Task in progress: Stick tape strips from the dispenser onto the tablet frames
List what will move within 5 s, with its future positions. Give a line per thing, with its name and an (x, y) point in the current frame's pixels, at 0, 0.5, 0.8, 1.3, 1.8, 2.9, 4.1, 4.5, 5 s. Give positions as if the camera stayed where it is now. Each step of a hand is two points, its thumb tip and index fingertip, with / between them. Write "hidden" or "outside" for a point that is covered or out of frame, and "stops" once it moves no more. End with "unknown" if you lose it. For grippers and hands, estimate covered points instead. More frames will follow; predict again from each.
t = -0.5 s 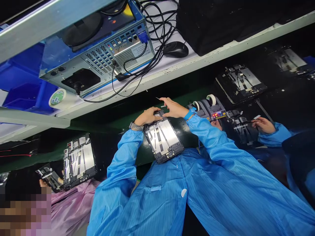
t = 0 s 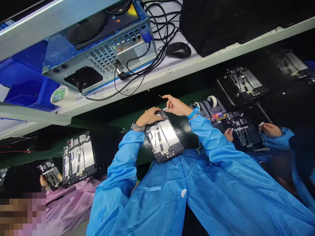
thin pick tool: (162, 97) (157, 103) (156, 102) (158, 99) (165, 101) (160, 103) (140, 116) (139, 117) (141, 119)
left hand: (163, 117)/(162, 111) (163, 118)/(162, 112) (164, 118)/(164, 111) (164, 118)/(163, 112) (164, 118)/(163, 112) (142, 120)/(142, 113) (147, 127)/(143, 122) stops
right hand: (166, 112)/(161, 99) (165, 117)/(156, 104) (164, 119)/(154, 102) (165, 119)/(158, 99) (164, 119)/(164, 101) (162, 118)/(162, 105) (150, 122)/(140, 117) (151, 122)/(141, 117) (151, 123)/(142, 119)

